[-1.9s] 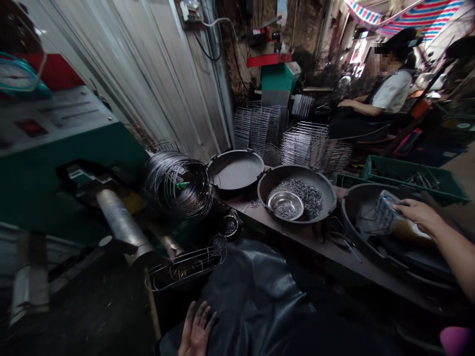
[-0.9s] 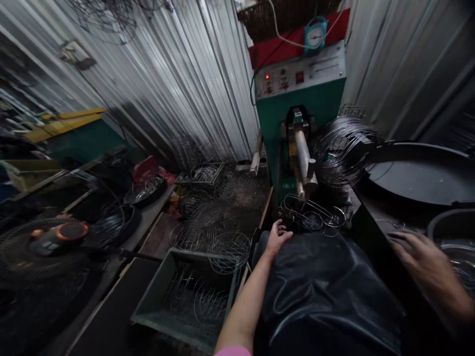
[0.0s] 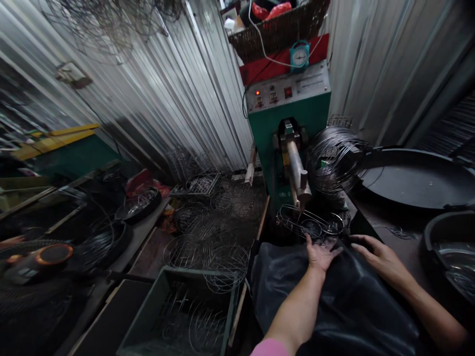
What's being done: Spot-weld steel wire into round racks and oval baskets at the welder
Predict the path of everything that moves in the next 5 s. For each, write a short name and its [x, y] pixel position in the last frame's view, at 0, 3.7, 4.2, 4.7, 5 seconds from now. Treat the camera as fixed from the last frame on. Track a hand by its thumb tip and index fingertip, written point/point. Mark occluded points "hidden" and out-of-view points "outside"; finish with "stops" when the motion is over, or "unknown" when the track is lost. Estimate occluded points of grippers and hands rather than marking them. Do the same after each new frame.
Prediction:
round wire rack: [309, 222] [320, 287] [321, 290] [320, 288] [321, 283]
left hand: [306, 234]/[323, 234] [283, 292]/[280, 288] stops
right hand: [352, 244]/[349, 238] [465, 291]/[474, 297] outside outside [453, 294]/[451, 297]

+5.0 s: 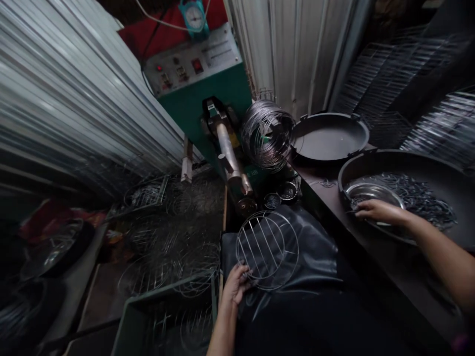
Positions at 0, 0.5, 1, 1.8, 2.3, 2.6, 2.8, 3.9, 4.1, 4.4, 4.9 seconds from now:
round wire rack: [267, 249] [244, 227] [241, 210] [244, 211] [241, 204] [239, 196] stops
left hand: [247, 266]/[243, 263] [223, 252]/[214, 241] [224, 229]/[212, 217] [226, 232]/[220, 225] [221, 215]/[218, 220] [218, 204]/[216, 211] [215, 203]/[213, 210] stops
right hand: [353, 215]/[353, 218] [312, 219]/[311, 222] [305, 226]/[305, 226] [303, 225]/[306, 227] [302, 221]/[303, 220] [266, 202]/[266, 202] [248, 201]/[250, 203] [245, 196]/[247, 199] [244, 196]/[245, 199] [277, 203]/[276, 202] [291, 218]/[295, 218]

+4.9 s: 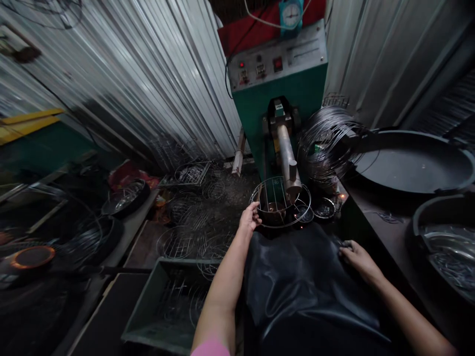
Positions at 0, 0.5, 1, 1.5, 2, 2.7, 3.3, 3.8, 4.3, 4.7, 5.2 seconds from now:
left hand: [259, 202]/[255, 208] [262, 202]/[256, 208] [261, 202]/[255, 207] [261, 200]/[255, 207] [258, 197]/[251, 202] [259, 204]/[252, 208] [263, 202]/[254, 204] [265, 201]/[254, 204] [265, 199]/[258, 205] [254, 193]/[255, 201] [258, 202]/[252, 207]
right hand: [337, 246]/[342, 248] [301, 216]/[299, 216] [295, 213]/[294, 213] [294, 209]/[294, 210] [340, 247]/[335, 242] [319, 239]/[321, 241] [294, 217]/[293, 216] [297, 213]/[296, 213] [296, 209]/[294, 209] [329, 240]/[324, 238] [322, 231]/[321, 227]

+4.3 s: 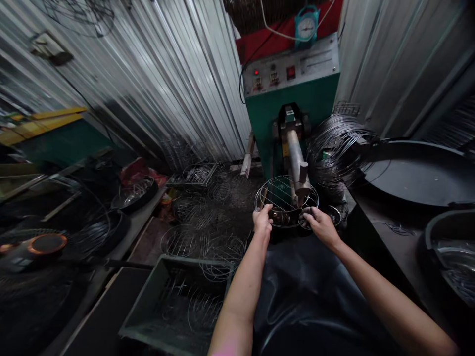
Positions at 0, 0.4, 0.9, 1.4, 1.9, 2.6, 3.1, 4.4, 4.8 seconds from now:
left hand: [272, 202]/[264, 207] [261, 195]/[261, 203] [265, 204]/[258, 209] [270, 202]/[261, 207] stops
right hand: [303, 213]/[301, 213] [335, 247]/[330, 244] [329, 236]/[328, 233] [308, 217]/[306, 216] [305, 218]/[302, 219] [303, 215]/[300, 216] [340, 253]/[333, 250] [304, 219]/[303, 218] [303, 218]/[302, 221]

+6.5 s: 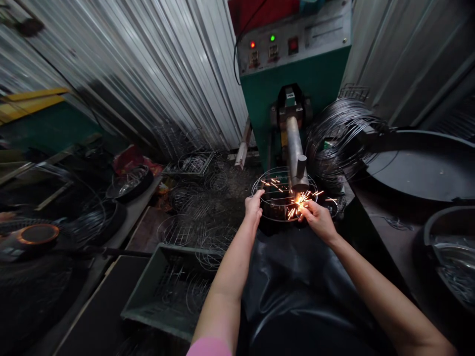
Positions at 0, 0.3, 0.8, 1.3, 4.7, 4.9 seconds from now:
round wire rack: [285, 194] [285, 195] [285, 191] [285, 192] [273, 208] [275, 207]
left hand: [264, 191]/[263, 195] [265, 191]/[262, 196] [265, 188]/[260, 195] [266, 189]/[262, 196] [253, 212]/[251, 217] [253, 211]/[251, 216]
right hand: [298, 207]/[298, 210] [319, 221]/[314, 217] [293, 211]/[291, 214] [297, 210]/[293, 209] outside [425, 265]/[423, 270]

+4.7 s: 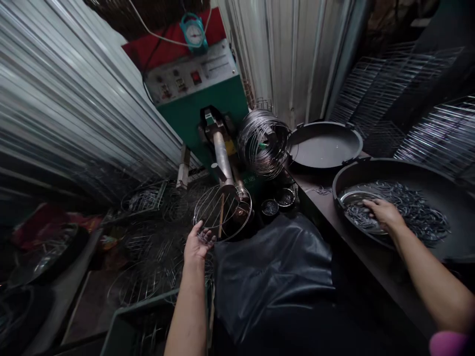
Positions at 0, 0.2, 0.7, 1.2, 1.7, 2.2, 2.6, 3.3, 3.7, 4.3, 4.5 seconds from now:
round wire rack: [222, 213] [223, 212] [222, 211] [221, 206] [226, 199] stops
left hand: [203, 223]/[202, 228] [202, 222]/[202, 227] [208, 219]/[204, 227] [207, 214]/[200, 219] [212, 205]/[206, 208] [212, 204]/[204, 205] [213, 203]/[205, 205] [215, 205]/[208, 207] [214, 203]/[206, 205] [214, 203]/[209, 208] [214, 203]/[209, 210]
right hand: [362, 200]/[363, 206] [333, 212]/[333, 216] [300, 233]/[298, 230] [290, 231]/[293, 230] [244, 208]/[249, 208] [239, 210]/[242, 210] [236, 207]/[240, 207] [238, 209]/[243, 209] [238, 206]/[242, 206] [265, 208]/[266, 206] [282, 222]/[281, 220]

